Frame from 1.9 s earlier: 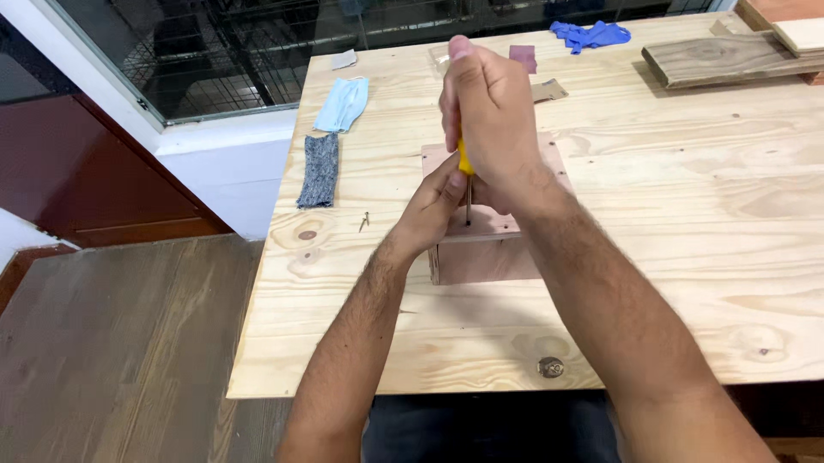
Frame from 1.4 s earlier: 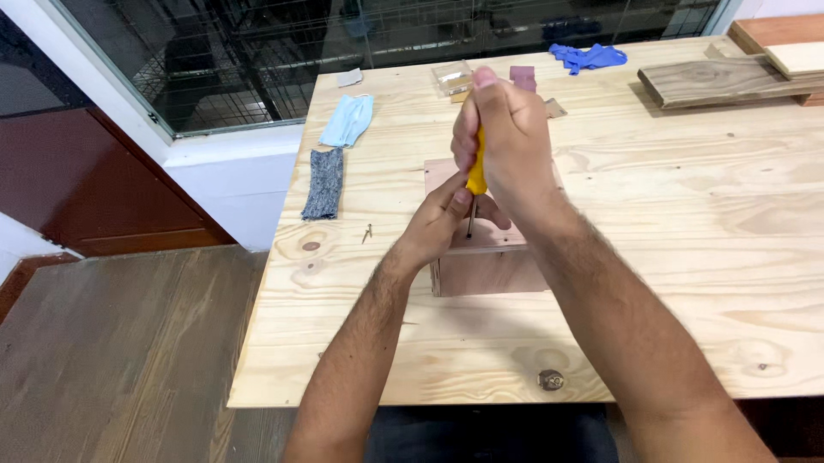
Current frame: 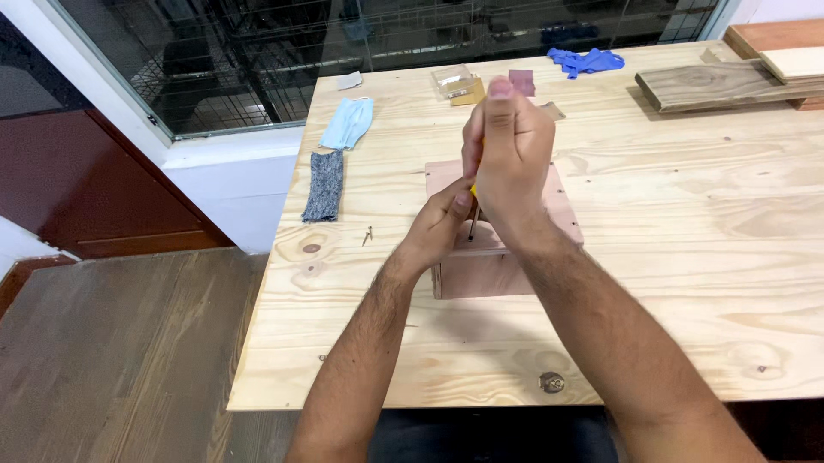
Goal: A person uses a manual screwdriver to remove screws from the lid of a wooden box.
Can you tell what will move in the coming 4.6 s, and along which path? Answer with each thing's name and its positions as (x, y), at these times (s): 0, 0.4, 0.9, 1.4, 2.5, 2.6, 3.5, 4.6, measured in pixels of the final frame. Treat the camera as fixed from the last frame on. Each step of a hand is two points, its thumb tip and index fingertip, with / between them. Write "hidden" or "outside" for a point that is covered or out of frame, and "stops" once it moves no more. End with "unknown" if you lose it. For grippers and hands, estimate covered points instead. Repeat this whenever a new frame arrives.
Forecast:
yellow-handled screwdriver: (475, 189) (473, 175) (467, 205) (475, 174) (474, 199) (478, 179) (471, 171) (482, 172)
left hand: (467, 191)/(500, 178) (462, 191)/(497, 191) (454, 186)/(486, 200) (445, 191)/(497, 190) (456, 200)/(500, 204) (466, 192)/(501, 198) (477, 195)/(494, 202) (474, 199)/(494, 202)
right hand: (502, 85)/(471, 155) (482, 67)/(460, 132) (451, 76)/(444, 138) (483, 70)/(469, 128) (467, 114)/(497, 159) (469, 72)/(491, 137) (456, 62)/(457, 129) (489, 122)/(462, 105)

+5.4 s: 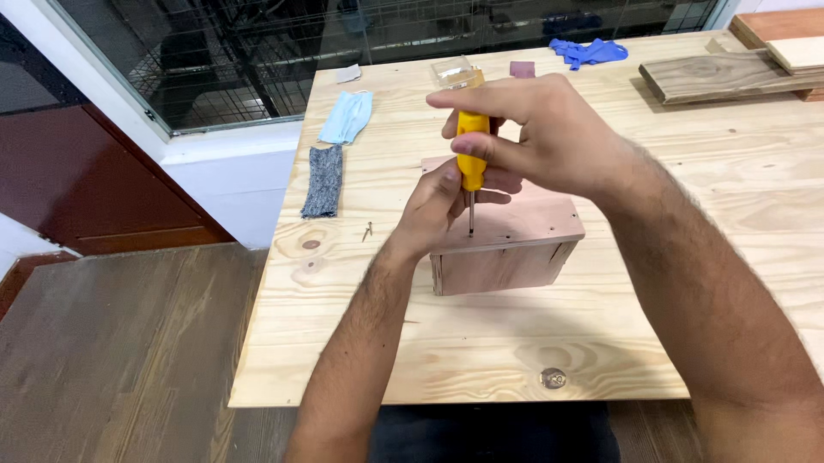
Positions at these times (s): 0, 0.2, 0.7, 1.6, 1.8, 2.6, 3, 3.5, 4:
left hand: (457, 168)/(502, 163) (470, 173)/(500, 167) (460, 159)/(493, 133) (489, 179)/(488, 158) (469, 173)/(499, 145) (489, 171)/(488, 175) (464, 169)/(487, 151) (470, 174)/(496, 151) (471, 169)/(496, 158)
right hand: (461, 140)/(436, 105) (478, 124)/(448, 89) (473, 138)/(457, 99) (458, 151)/(456, 107) (463, 156)/(446, 107) (476, 121)/(452, 72) (465, 131)/(449, 96) (467, 141)/(453, 112) (473, 132)/(454, 74)

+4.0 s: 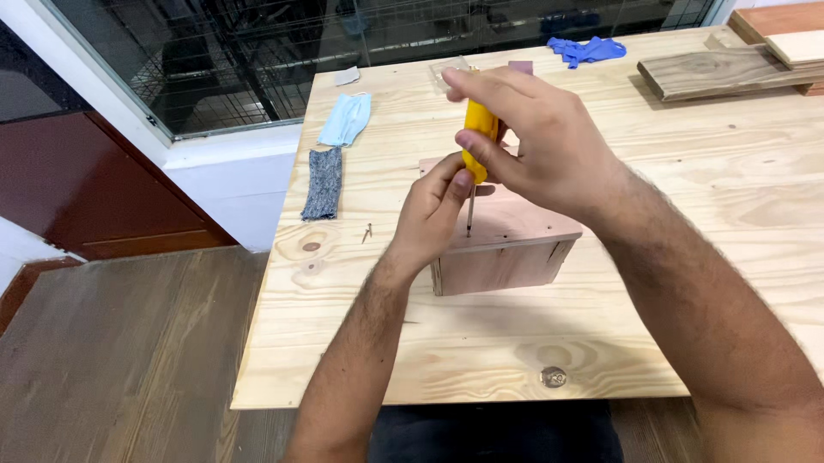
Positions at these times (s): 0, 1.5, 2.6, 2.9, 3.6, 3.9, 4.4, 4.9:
yellow-handled screwdriver: (475, 163) (473, 163) (492, 146) (561, 164) (587, 242) (599, 215) (590, 192) (590, 154)
wooden box: (498, 220) (498, 220) (498, 220) (498, 220) (497, 218) (499, 212) (490, 212) (477, 209)
small metal screw: (469, 233) (466, 233) (471, 225) (392, 192) (388, 212) (386, 221) (383, 237) (383, 237)
left hand: (466, 170)/(492, 158) (466, 168)/(493, 157) (473, 233)/(474, 227) (403, 191)/(403, 188) (394, 183)/(392, 169) (427, 181)/(423, 172) (483, 251)/(443, 203) (445, 237)/(432, 197)
right hand: (468, 133)/(447, 76) (467, 145)/(433, 82) (506, 131)/(493, 39) (558, 182)/(535, 141) (548, 259)/(574, 210) (560, 231)/(579, 208) (572, 166)/(576, 146) (622, 88)/(623, 87)

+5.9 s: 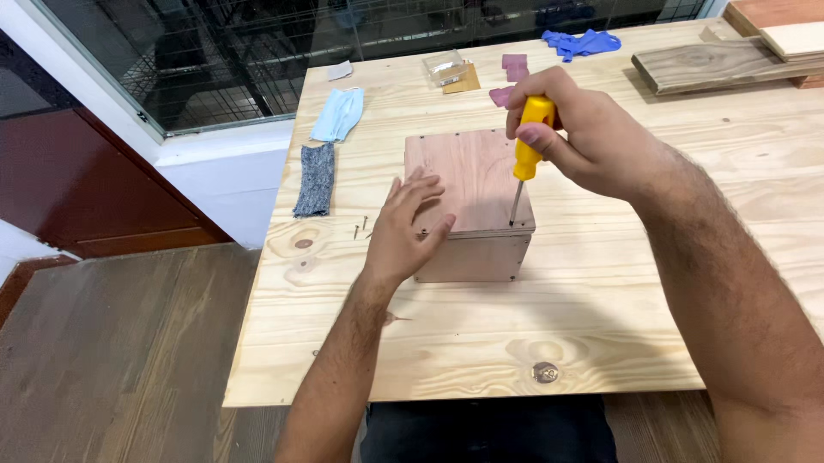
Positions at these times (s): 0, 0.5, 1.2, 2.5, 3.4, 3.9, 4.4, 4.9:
yellow-handled screwdriver: (528, 157) (532, 154) (522, 143) (551, 159) (535, 163) (517, 157) (540, 164) (525, 156)
left hand: (451, 217)/(445, 194) (531, 164)/(547, 143) (518, 172)/(531, 150) (493, 244)/(478, 187) (492, 241)/(467, 191) stops
right hand: (528, 122)/(512, 104) (504, 114)/(542, 102) (496, 110)/(502, 104) (577, 76)/(564, 106) (549, 72)/(551, 115) (498, 106)/(509, 142) (562, 82)/(561, 111) (515, 88)/(507, 133)

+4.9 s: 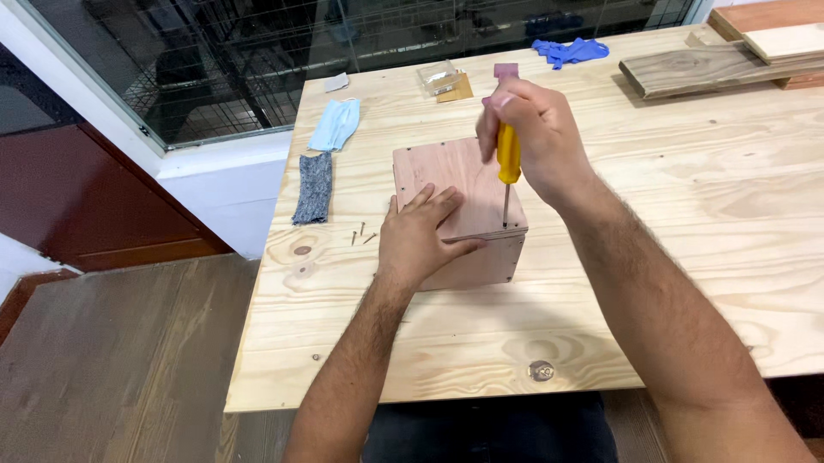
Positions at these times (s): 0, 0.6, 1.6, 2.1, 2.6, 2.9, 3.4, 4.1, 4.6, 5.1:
yellow-handled screwdriver: (509, 162) (517, 164) (519, 167) (526, 168) (507, 174) (509, 170) (524, 161) (517, 166) (516, 174) (523, 165)
right hand: (497, 98)/(491, 140) (513, 101)/(520, 128) (519, 95)/(532, 126) (533, 91)/(546, 123) (511, 86)/(510, 139) (490, 108)/(512, 138) (528, 92)/(527, 142) (523, 94)/(524, 125) (528, 101)/(525, 131) (561, 83)/(530, 122)

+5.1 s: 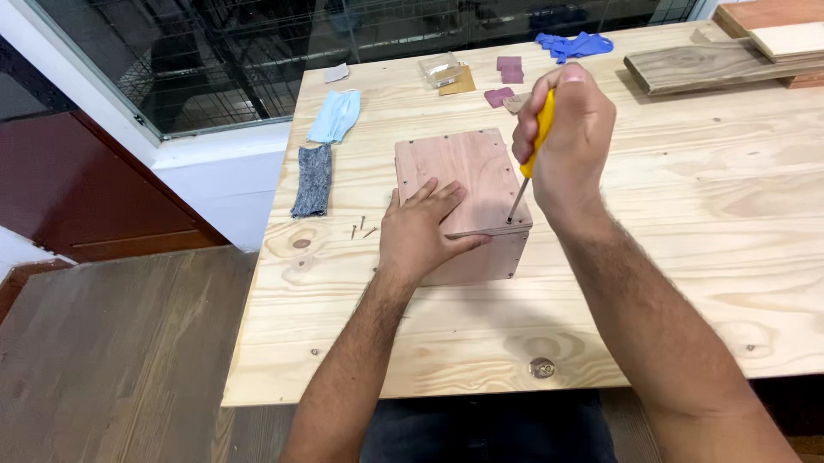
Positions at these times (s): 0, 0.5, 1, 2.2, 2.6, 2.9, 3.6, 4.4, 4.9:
yellow-handled screwdriver: (530, 157) (524, 154) (545, 147) (535, 150) (519, 149) (523, 152) stops
right hand: (573, 72)/(539, 112) (557, 64)/(517, 110) (593, 46)/(556, 96) (572, 60)/(545, 102) (533, 45)/(516, 110) (532, 67)/(524, 109) (554, 64)/(521, 104) (560, 72)/(546, 104) (553, 61)/(528, 102)

